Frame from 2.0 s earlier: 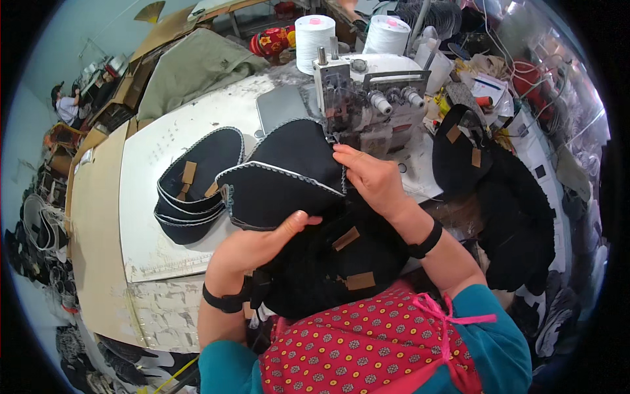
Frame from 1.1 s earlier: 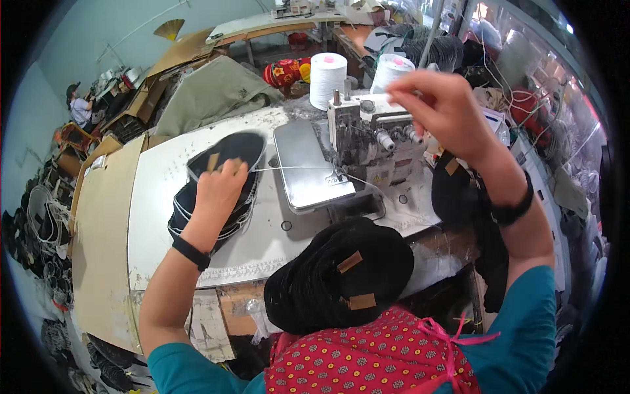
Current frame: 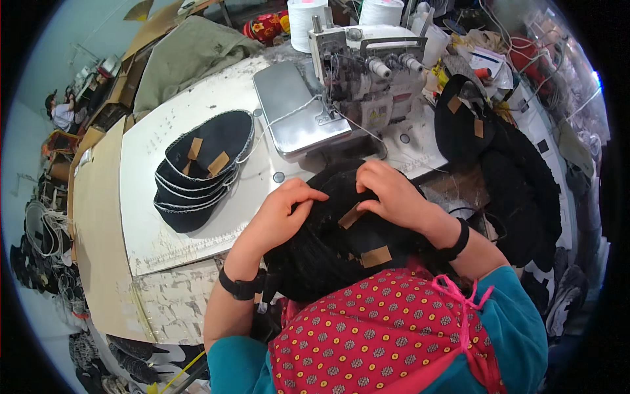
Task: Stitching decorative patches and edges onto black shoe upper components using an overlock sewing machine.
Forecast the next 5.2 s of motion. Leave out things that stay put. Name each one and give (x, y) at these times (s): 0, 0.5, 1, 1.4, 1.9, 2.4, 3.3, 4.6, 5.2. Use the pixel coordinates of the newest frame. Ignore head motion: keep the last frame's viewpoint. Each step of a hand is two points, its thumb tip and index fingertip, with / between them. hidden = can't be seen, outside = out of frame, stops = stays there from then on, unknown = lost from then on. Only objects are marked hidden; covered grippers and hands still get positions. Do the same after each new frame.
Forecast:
black shoe upper: (364, 227) (325, 149) (277, 105) (287, 137) (320, 100) (323, 145) (293, 140) (274, 90) (212, 142)
left hand: (309, 205)/(325, 197) (263, 152)/(275, 151) (237, 98)/(242, 106) (311, 171)/(313, 179) (282, 139)/(274, 117) (283, 122)/(286, 130) (256, 154)/(271, 173) (240, 114)/(230, 114) (223, 172)/(218, 158)
right hand: (364, 206)/(366, 189) (348, 134)/(346, 125) (329, 151)/(328, 137) (349, 142)/(347, 129) (342, 156)/(338, 144) (364, 169)/(358, 152) (351, 144)/(345, 129) (359, 167)/(359, 158) (363, 201)/(358, 177)

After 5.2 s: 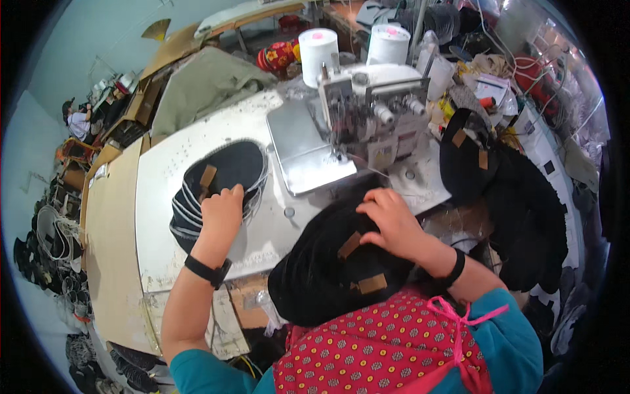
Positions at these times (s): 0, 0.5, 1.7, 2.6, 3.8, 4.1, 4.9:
knotted black cable: hidden hidden hidden (498, 276) (525, 270) (515, 251) (473, 357)
left hand: (236, 201)/(232, 187) (322, 249)/(335, 230) (349, 274)/(369, 258) (459, 369)/(463, 349) (468, 367)/(496, 357) (502, 304)/(508, 285) (516, 307)/(500, 288)
right hand: (367, 235)/(363, 213) (371, 242)/(364, 227) (464, 295)/(462, 280) (503, 295)/(500, 282) (530, 286)/(534, 279) (517, 274)/(520, 261) (491, 377)/(484, 362)

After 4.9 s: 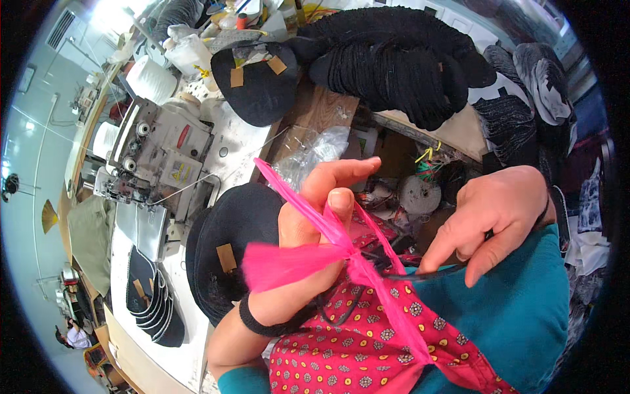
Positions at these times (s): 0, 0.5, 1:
knotted black cable: (394, 276) (416, 228) (426, 140)
left hand: (352, 194)/(359, 166) (333, 327)/(336, 161) (256, 383)/(275, 158)
right hand: (461, 276)/(427, 266) (441, 168)/(430, 187) (472, 106)/(466, 132)

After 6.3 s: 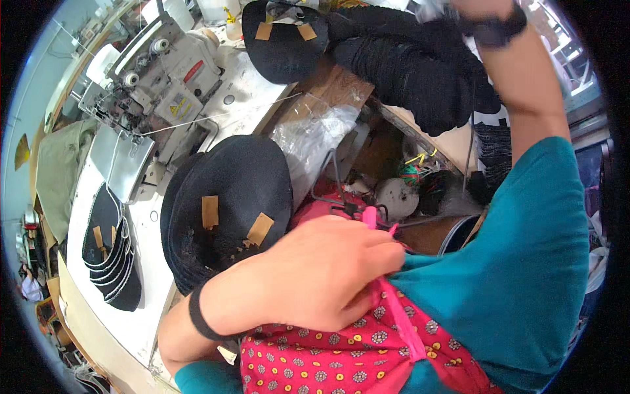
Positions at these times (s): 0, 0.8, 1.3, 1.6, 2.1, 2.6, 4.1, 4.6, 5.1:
knotted black cable: (340, 197) (319, 171) (306, 155) (306, 155) (306, 155) (306, 155) (306, 155) hidden hidden
left hand: (362, 298)/(394, 273) (352, 269)/(361, 253) (126, 201)/(125, 198) (74, 132)/(75, 131) (152, 78)/(154, 75) (154, 81)/(156, 78) (156, 76)/(158, 81) (157, 90)/(157, 91) (148, 93)/(150, 93)
right hand: outside (433, 241)/(429, 234) outside unknown

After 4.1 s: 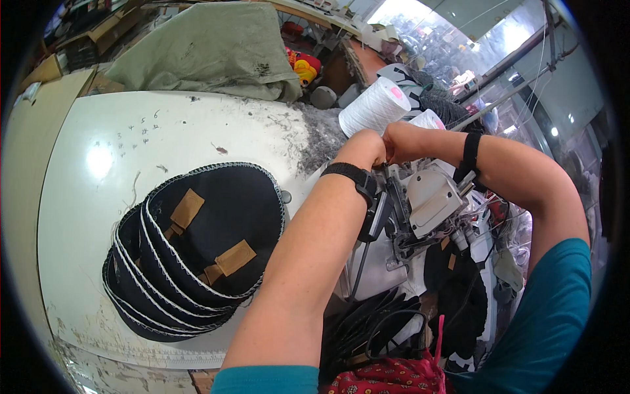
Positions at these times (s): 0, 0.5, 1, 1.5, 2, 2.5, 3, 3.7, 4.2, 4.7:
knotted black cable: (396, 330) hidden hidden hidden hidden hidden (421, 342) (386, 353) (441, 330) (439, 339)
left hand: (374, 163)/(365, 163) (356, 166)/(349, 162) (360, 166)/(356, 164) (356, 272)/(351, 263) (336, 345)/(342, 325) (344, 342)/(357, 323) (389, 355)/(404, 341) (420, 391)/(430, 379) (429, 382)/(445, 374) (440, 380)/(459, 362)
right hand: (393, 163)/(392, 159) (364, 168)/(377, 169) (376, 151)/(384, 153) (373, 344)/(377, 322) (363, 327)/(368, 312) (428, 355)/(425, 348) (464, 323)/(465, 316) (430, 363)/(418, 345) (481, 339)/(474, 333) (471, 347)/(466, 342)

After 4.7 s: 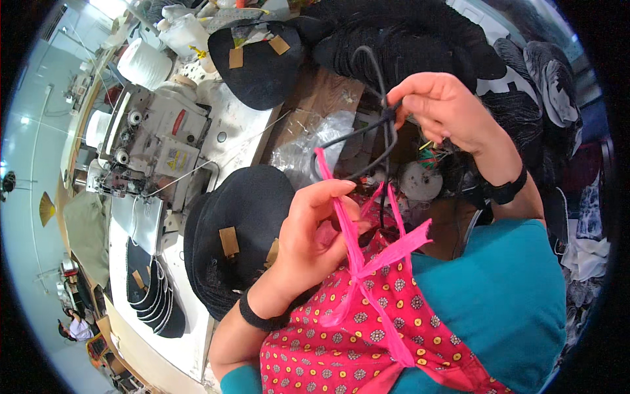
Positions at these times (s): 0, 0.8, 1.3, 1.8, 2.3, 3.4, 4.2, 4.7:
black shoe upper: (246, 217) (246, 217) (246, 217) (246, 217) (246, 217) (162, 233) (151, 244) (144, 224)
knotted black cable: (384, 118) (352, 249) hidden hidden hidden hidden hidden hidden
left hand: (358, 224)/(347, 182) (334, 173)/(340, 161) (359, 234)/(368, 212) (385, 230)/(396, 211) (170, 278)/(162, 270) (119, 254)/(126, 237) (150, 263)/(162, 267) (172, 255)/(167, 236)
right hand: (402, 104)/(388, 105) (400, 237)/(389, 235) (447, 218)/(424, 211) (219, 218)/(213, 212) (212, 218)/(204, 212) (163, 199)/(163, 197) (182, 207)/(167, 207) (178, 212)/(168, 213)

